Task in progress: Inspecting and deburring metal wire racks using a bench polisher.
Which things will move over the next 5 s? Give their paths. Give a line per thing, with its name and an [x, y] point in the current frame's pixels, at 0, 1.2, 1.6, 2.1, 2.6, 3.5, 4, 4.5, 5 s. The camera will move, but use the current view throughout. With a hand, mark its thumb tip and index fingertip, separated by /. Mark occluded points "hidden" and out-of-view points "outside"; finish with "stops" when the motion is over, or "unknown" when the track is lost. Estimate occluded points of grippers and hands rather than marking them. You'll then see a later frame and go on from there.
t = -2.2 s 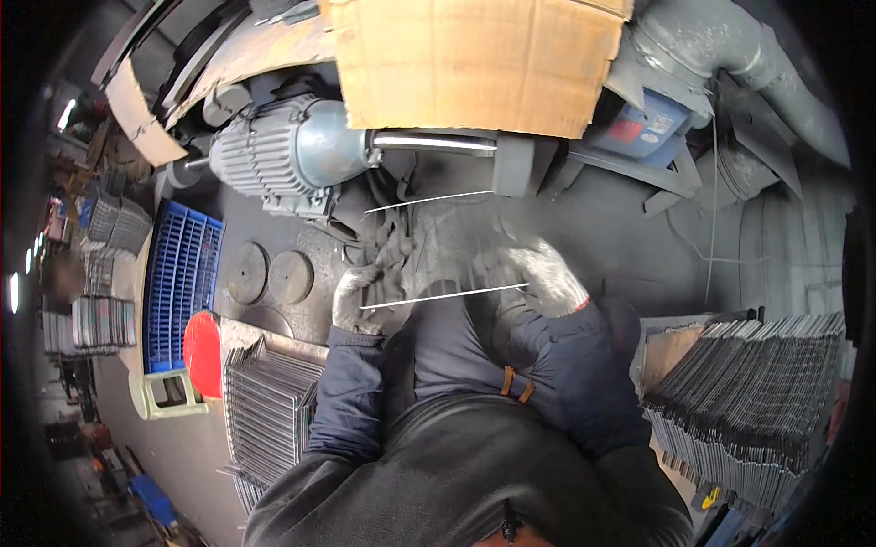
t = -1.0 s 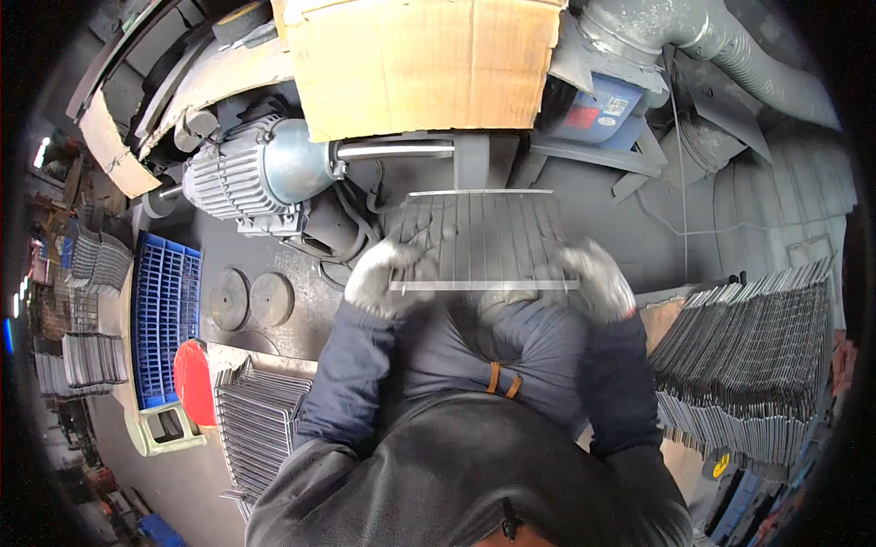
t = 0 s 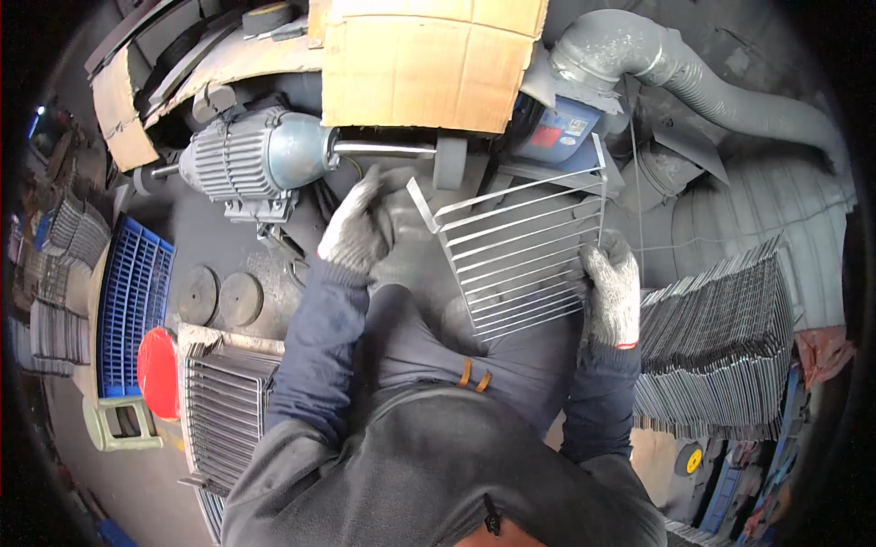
metal wire rack: [523, 253] [462, 229] [519, 233] [715, 287] [783, 330] [770, 324] hidden hidden hidden
left hand: [391, 182]/[420, 171] [415, 213]/[432, 211] [461, 223]/[477, 213] [499, 203]/[527, 184] [526, 268]/[539, 265] [532, 297]/[543, 301] [523, 295]/[526, 297] [343, 392]/[345, 380] [312, 452]/[312, 443]
right hand: [589, 247]/[585, 240] [527, 244]/[526, 227] [575, 257]/[573, 237] [752, 409]/[763, 375] [798, 398]/[813, 359] [768, 385]/[787, 362] [587, 317]/[594, 277] [351, 318]/[340, 322] [309, 371]/[298, 353]

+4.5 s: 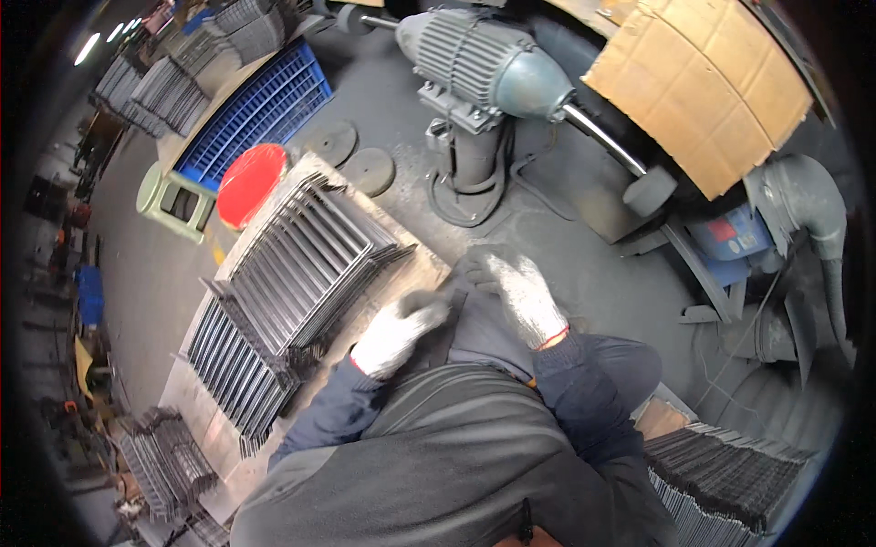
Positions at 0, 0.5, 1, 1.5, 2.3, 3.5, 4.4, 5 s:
metal wire rack: hidden hidden hidden hidden [315, 257] [286, 251] [512, 227] [634, 271]
large stack of wire racks: [304, 263] [304, 263] [310, 266] [313, 266] [323, 265] [303, 250] stops
left hand: [444, 311]/[448, 302] [354, 340]/[358, 333] [353, 345]/[358, 340] [316, 374]/[325, 369] [265, 317]/[282, 302] [249, 317]/[243, 304] [450, 231]/[446, 216] [604, 239]/[597, 236]
right hand: [498, 254]/[482, 251] [417, 271]/[416, 249] [411, 262]/[412, 243] [412, 264]/[405, 247] [383, 215]/[376, 216] [330, 234]/[342, 203] [582, 239]/[583, 216] [664, 291]/[668, 287]

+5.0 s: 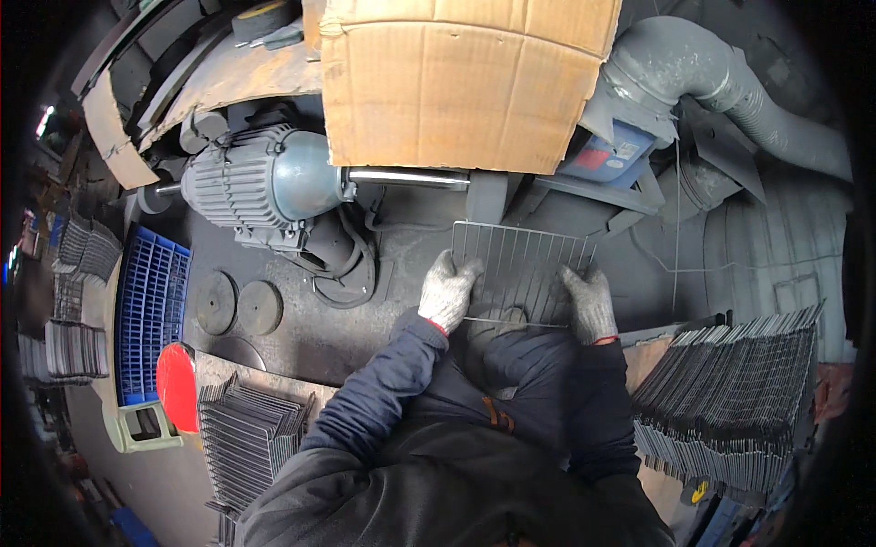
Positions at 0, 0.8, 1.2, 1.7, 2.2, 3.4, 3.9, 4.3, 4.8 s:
metal wire rack: [520, 273] [497, 273] [517, 279] [506, 278] [476, 279] [498, 279] [450, 283] [491, 284] [533, 286]
left hand: [472, 265]/[464, 266] [452, 265]/[448, 264] [467, 261]/[463, 262] [461, 255]/[457, 256] [428, 253]/[427, 252] [444, 253]/[440, 251] [403, 276]/[403, 263] [444, 269]/[448, 269] [484, 267]/[494, 271]
right hand: [563, 269]/[565, 260] [544, 258]/[541, 250] [560, 264]/[560, 255] [553, 261]/[553, 256] [521, 267]/[520, 264] [541, 261]/[542, 248] [500, 251]/[504, 254] [548, 294]/[545, 281] [583, 299]/[591, 271]

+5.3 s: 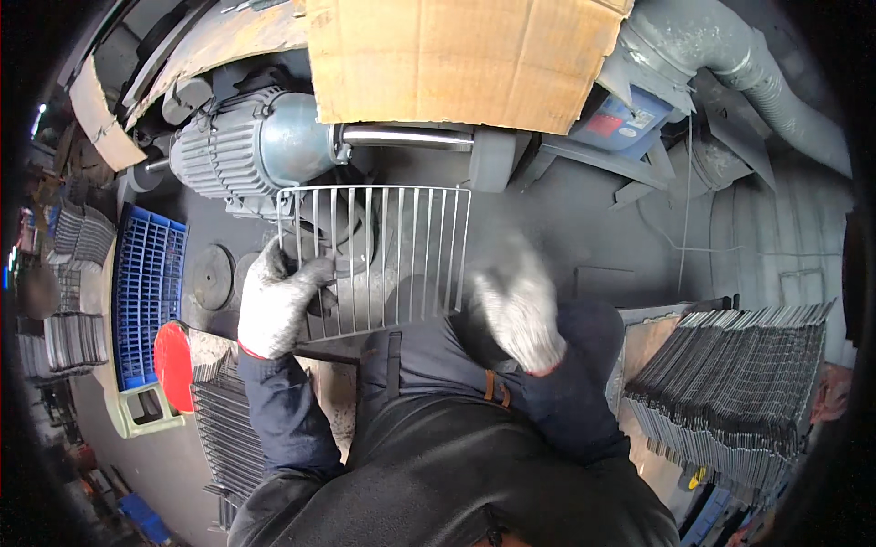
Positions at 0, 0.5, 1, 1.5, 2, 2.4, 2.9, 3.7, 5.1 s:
metal wire rack: [376, 257] [468, 327] [520, 253] [511, 246] [509, 248] [519, 249] [523, 256] [586, 297] [480, 259]
left hand: [330, 261]/[325, 246] [329, 264]/[299, 216] [462, 262]/[463, 255] [468, 229]/[462, 226] [458, 231]/[453, 228] [467, 231]/[461, 226] [482, 229]/[478, 228] [539, 283]/[533, 263] [433, 228]/[423, 230]
right hand: [482, 269]/[511, 232] [528, 312]/[537, 284] [568, 291]/[577, 266] [557, 233]/[552, 232] [551, 238]/[546, 234] [555, 239]/[552, 229] [574, 244]/[567, 233] [639, 327]/[647, 302] [546, 250]/[550, 247]

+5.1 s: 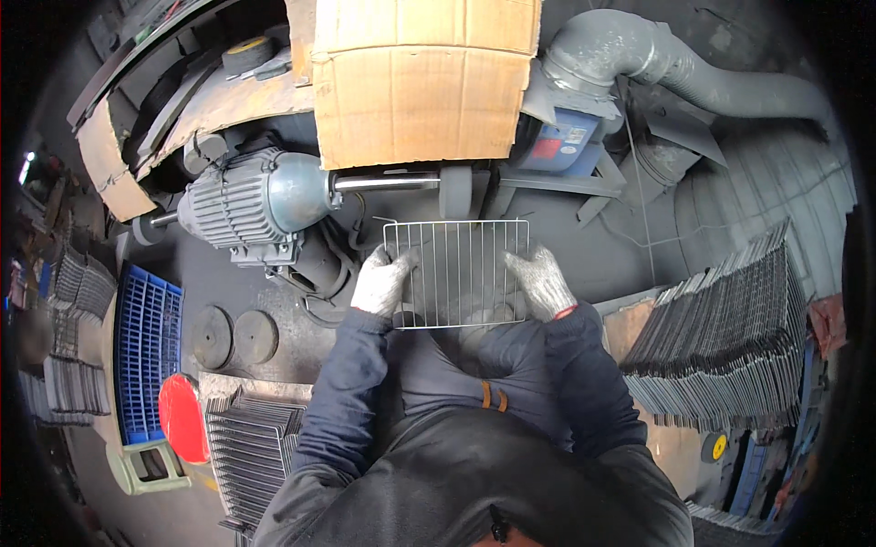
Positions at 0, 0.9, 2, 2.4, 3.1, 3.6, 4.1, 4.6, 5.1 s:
metal wire rack: [457, 273] [484, 267] [446, 260] [527, 254] [807, 334] [780, 313] hidden hidden hidden
metal wire rack: hidden hidden hidden hidden hidden hidden [248, 455] [353, 370] [488, 261]
left hand: [415, 253]/[407, 257] [436, 252]/[431, 254] [393, 261]/[409, 249] [464, 248]/[480, 245] [375, 342]/[368, 310] unknown
right hand: [510, 256]/[515, 255] [519, 246]/[515, 249] [502, 247]/[490, 254] [573, 250]/[567, 253] [833, 355]/[842, 334] [793, 364]/[803, 346] [559, 382]/[564, 346] [369, 357]/[359, 336] [523, 247]/[518, 243]

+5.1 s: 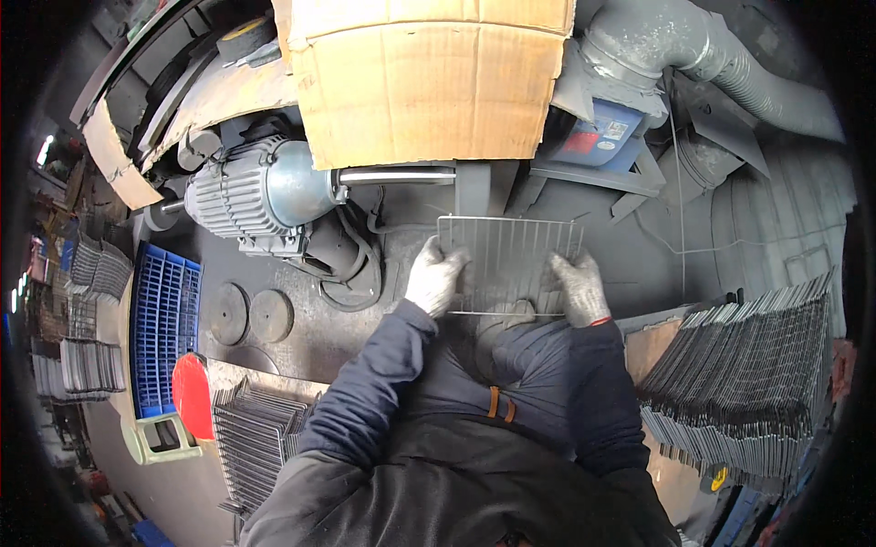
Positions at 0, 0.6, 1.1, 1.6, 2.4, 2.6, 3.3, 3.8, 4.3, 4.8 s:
metal wire rack: [509, 265] [513, 269] [507, 267] [515, 276] [540, 299] [530, 311] [504, 272] [506, 269] [504, 273] [519, 275]
left hand: [456, 255]/[451, 249] [460, 258]/[454, 252] [457, 255]/[451, 249] [471, 252]/[466, 253] [514, 295]/[512, 283] [487, 316]/[487, 280] [463, 253]/[454, 246] [461, 249]/[451, 243] [461, 254]/[458, 251] [473, 246]/[477, 244]
right hand: [549, 254]/[545, 248] [551, 258]/[548, 250] [545, 252]/[542, 248] [567, 258]/[558, 252] [625, 302]/[679, 281] [547, 322]/[567, 282] [545, 265]/[547, 256] [541, 258]/[538, 255] [546, 261]/[541, 254] [573, 266]/[569, 251]

